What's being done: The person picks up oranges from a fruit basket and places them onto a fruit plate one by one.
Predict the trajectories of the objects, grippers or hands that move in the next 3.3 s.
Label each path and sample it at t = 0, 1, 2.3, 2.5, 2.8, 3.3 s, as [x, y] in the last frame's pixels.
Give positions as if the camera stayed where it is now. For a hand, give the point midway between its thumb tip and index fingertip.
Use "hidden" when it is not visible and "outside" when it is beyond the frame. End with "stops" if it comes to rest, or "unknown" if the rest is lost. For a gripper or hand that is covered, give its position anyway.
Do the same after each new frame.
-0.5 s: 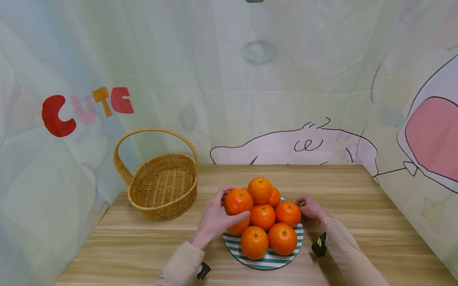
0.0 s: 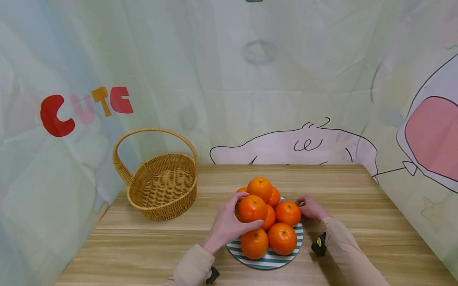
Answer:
large orange: [253, 210] [263, 215] [268, 218] [268, 218] [268, 218] hidden
left hand: [248, 206] [258, 209] [263, 213] stops

